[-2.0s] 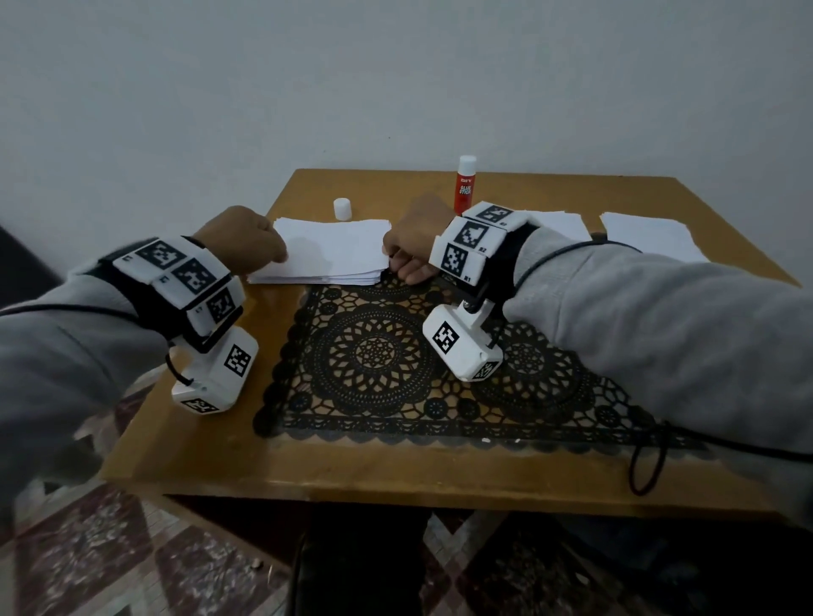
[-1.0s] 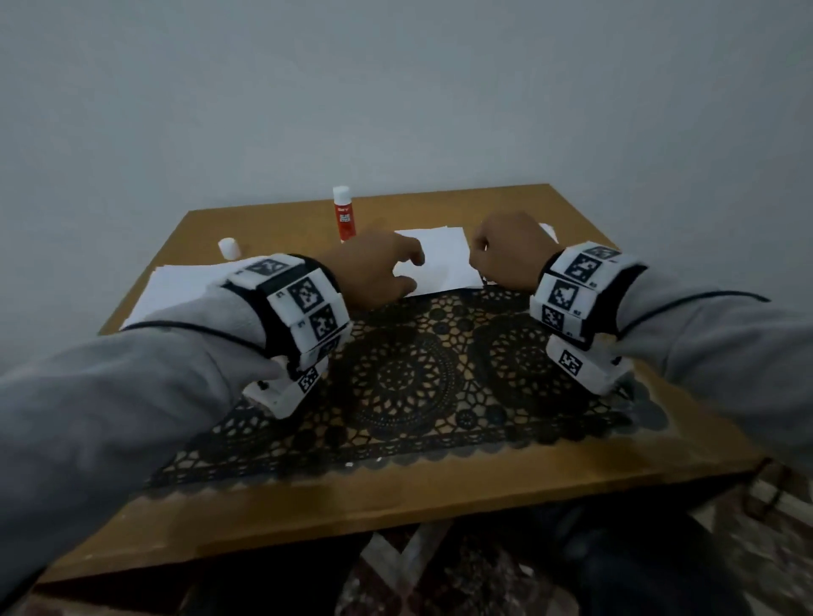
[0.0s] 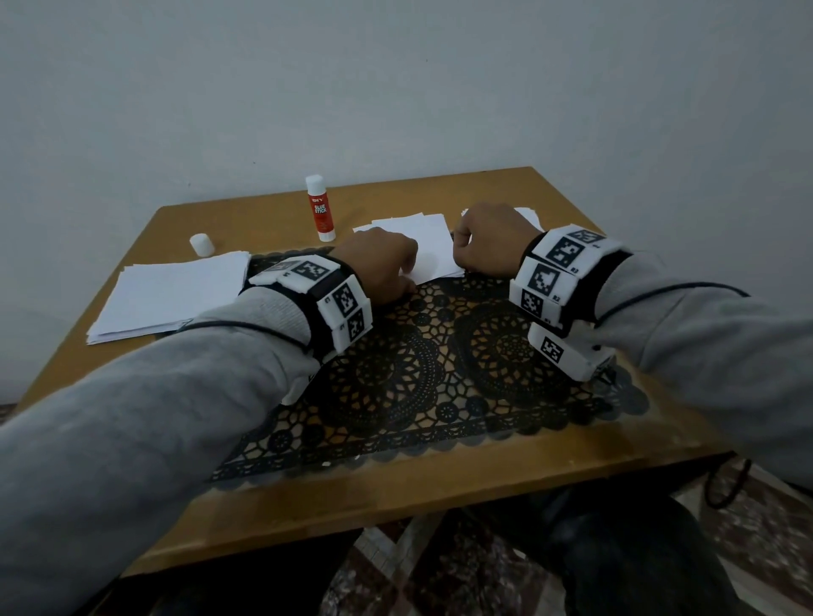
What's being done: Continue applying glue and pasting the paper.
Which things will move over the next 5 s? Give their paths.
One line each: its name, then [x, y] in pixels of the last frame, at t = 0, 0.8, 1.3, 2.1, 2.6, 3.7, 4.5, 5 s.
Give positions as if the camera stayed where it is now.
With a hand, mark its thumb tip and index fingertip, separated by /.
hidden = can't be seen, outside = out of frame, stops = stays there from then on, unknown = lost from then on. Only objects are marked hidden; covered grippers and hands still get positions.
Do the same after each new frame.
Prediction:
red and white glue stick: [320, 208] [320, 208] [320, 208] [320, 208] [320, 208] [320, 208] [319, 208] [291, 214]
white paper sheet: [422, 246] [421, 244] [421, 235] [344, 334] [327, 345] [333, 361] stops
left hand: [416, 279]/[408, 264] [422, 279]/[410, 258] [404, 265]/[408, 251] [261, 325]/[297, 335] [262, 324]/[301, 332] [324, 374]/[346, 311] [324, 374]/[310, 316] [324, 376]/[310, 316]
right hand: [467, 246]/[468, 260] [470, 239]/[467, 250] [467, 239]/[465, 252] [459, 259]/[438, 262] [462, 261]/[438, 265] [456, 262]/[438, 262] [300, 231]/[330, 208] [328, 230]/[344, 219]

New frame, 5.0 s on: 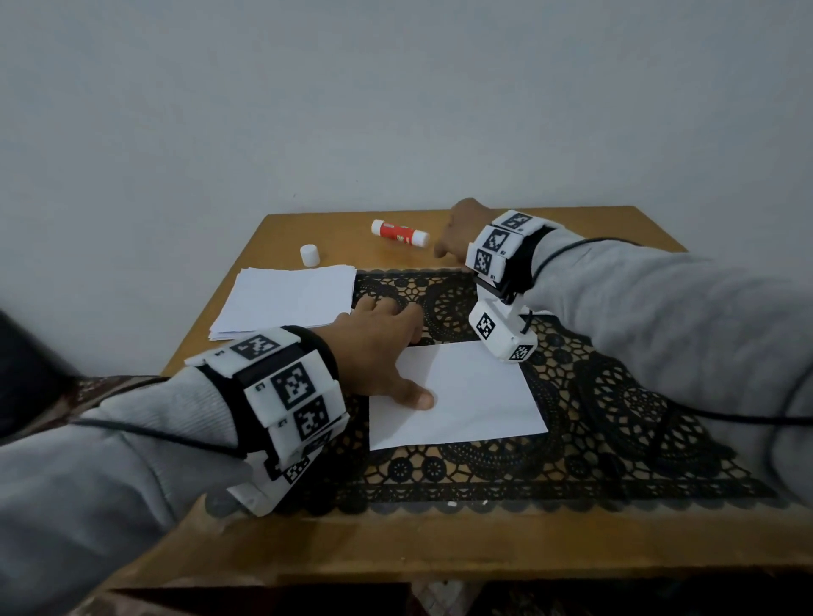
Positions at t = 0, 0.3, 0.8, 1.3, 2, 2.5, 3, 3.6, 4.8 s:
red and white glue stick: [399, 234] [407, 227] [421, 231] [440, 215] [482, 283] [486, 273] [423, 327] [395, 331] [495, 291]
left hand: [437, 404]/[419, 339] [437, 405]/[420, 334] [434, 405]/[422, 333] [433, 403]/[417, 336] [432, 401]/[417, 340] [435, 399]/[421, 338] [492, 479]/[481, 390] [486, 477]/[480, 391] [457, 407]/[467, 385]
right hand: [432, 252]/[450, 244] [416, 239]/[418, 229] [420, 229]/[439, 225] [444, 227]/[453, 219] [475, 282]/[485, 274] [470, 295]/[479, 283] [409, 305]/[415, 316] [377, 336]/[392, 331] [474, 286]/[491, 258]

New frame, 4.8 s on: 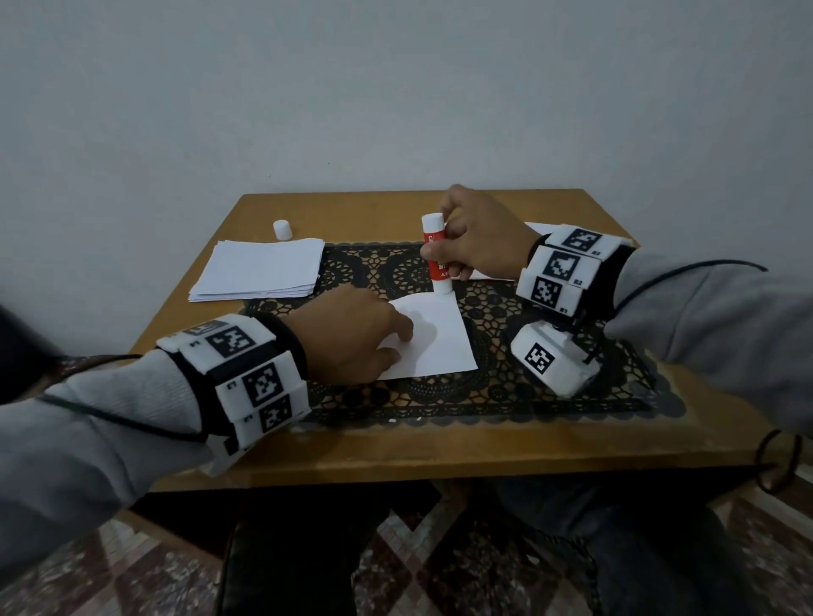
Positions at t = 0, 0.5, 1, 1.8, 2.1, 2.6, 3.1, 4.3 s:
red and white glue stick: [437, 254] [446, 243] [449, 276] [465, 319] [471, 308] [494, 290] [498, 271] [435, 271]
left hand: [403, 350]/[415, 335] [408, 345]/[429, 318] [407, 354]/[430, 311] [409, 354]/[428, 307] [406, 356]/[398, 303] [407, 356]/[390, 305] [403, 304]/[436, 266] [416, 342]/[421, 294]
right hand: [420, 250]/[436, 227] [432, 235]/[457, 214] [436, 271]/[447, 255] [442, 319]/[446, 302] [451, 297]/[459, 291] [474, 262]/[494, 265] [477, 253]/[492, 243] [411, 262]/[427, 245]

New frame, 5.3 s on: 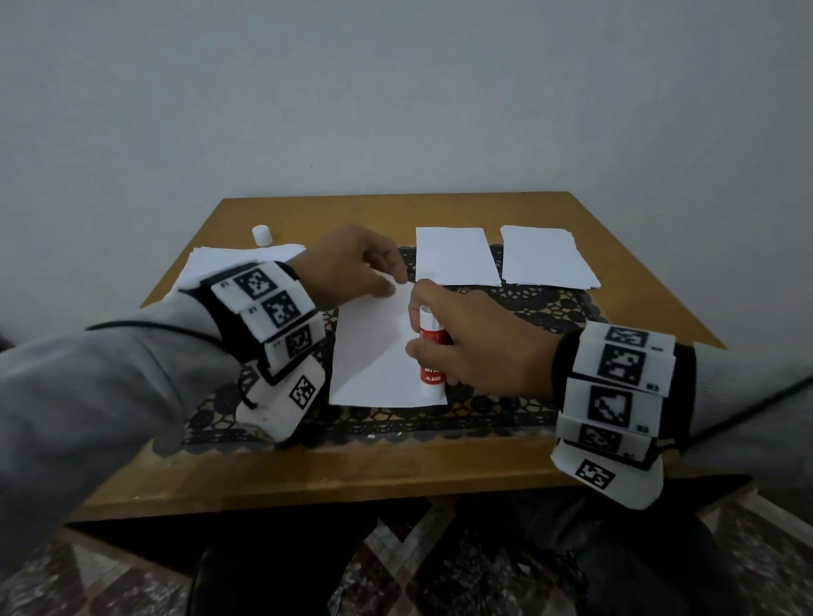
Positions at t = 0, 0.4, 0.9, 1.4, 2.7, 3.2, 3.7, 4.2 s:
red and white glue stick: [432, 345] [471, 313] [454, 274] [433, 275] [444, 319] [437, 277] [388, 200] [370, 212]
white paper sheet: [382, 345] [386, 359] [389, 336] [387, 338] [387, 338] [375, 330] [385, 339] [385, 339]
left hand: [392, 288]/[407, 281] [346, 321]/[384, 330] [366, 336]/[376, 315] [368, 348]/[381, 322] [365, 347]/[395, 311] [369, 345]/[385, 311] [371, 351]/[388, 315] [375, 351]/[387, 318]
right hand: [404, 339]/[410, 322] [441, 295]/[451, 288] [433, 257]/[442, 253] [416, 260]/[424, 254] [426, 311]/[429, 301] [443, 275]/[462, 257] [385, 202]/[399, 189] [369, 231]/[387, 211]

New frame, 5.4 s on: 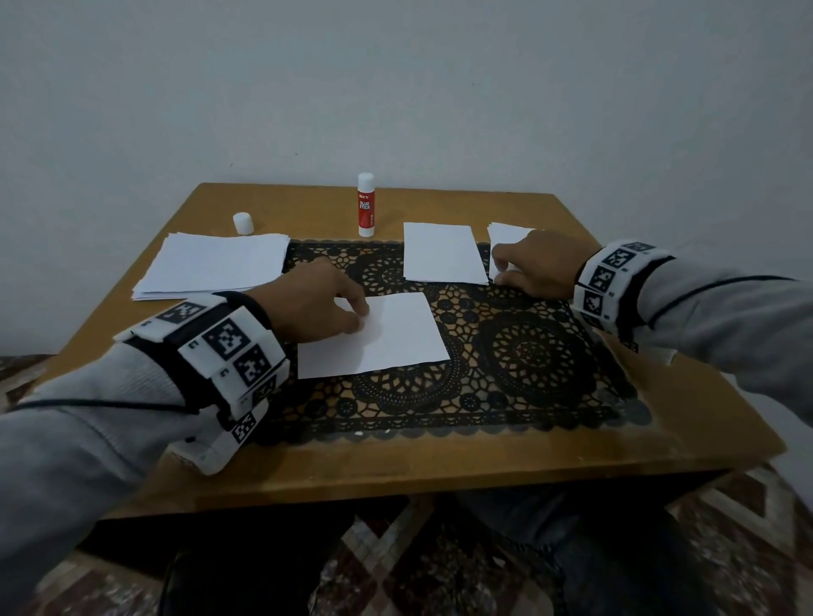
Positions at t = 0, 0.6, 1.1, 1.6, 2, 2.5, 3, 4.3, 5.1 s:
white paper sheet: [511, 239] [511, 239] [511, 239] [511, 239] [511, 239] [511, 239] [511, 239] [511, 239] [534, 242]
right hand: [495, 276]/[509, 271] [491, 277]/[499, 251] [500, 271]/[505, 256] [497, 271]/[506, 265] [501, 267]/[512, 268] [508, 261]/[518, 261] [516, 290]/[513, 264] [568, 287]/[535, 265] [545, 255]/[558, 261]

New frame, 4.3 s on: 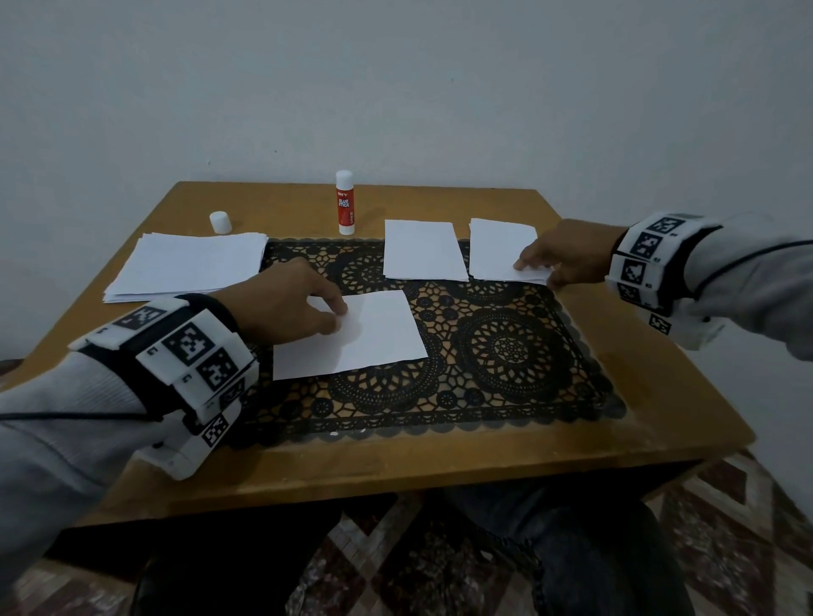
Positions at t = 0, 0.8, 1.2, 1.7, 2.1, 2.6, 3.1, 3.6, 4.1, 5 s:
white paper sheet: [506, 249] [494, 240] [494, 243] [538, 242] [586, 228] [607, 226] [618, 147] [524, 171] [338, 277] [330, 339]
left hand: [339, 318]/[349, 312] [340, 318]/[349, 311] [340, 322]/[349, 314] [418, 285]/[416, 262] [525, 316]/[526, 288] [530, 304]/[512, 297] [520, 278]/[503, 277] [370, 213]/[372, 219] [289, 253]/[282, 265] [287, 310]/[265, 329]
right hand: [547, 282]/[515, 261] [525, 251]/[537, 257] [522, 263]/[538, 267] [521, 256]/[522, 258] [529, 253]/[530, 258] [537, 229]/[540, 233] [565, 131]/[562, 135] [478, 171]/[486, 176] [422, 251]/[425, 256] [404, 314]/[421, 321]

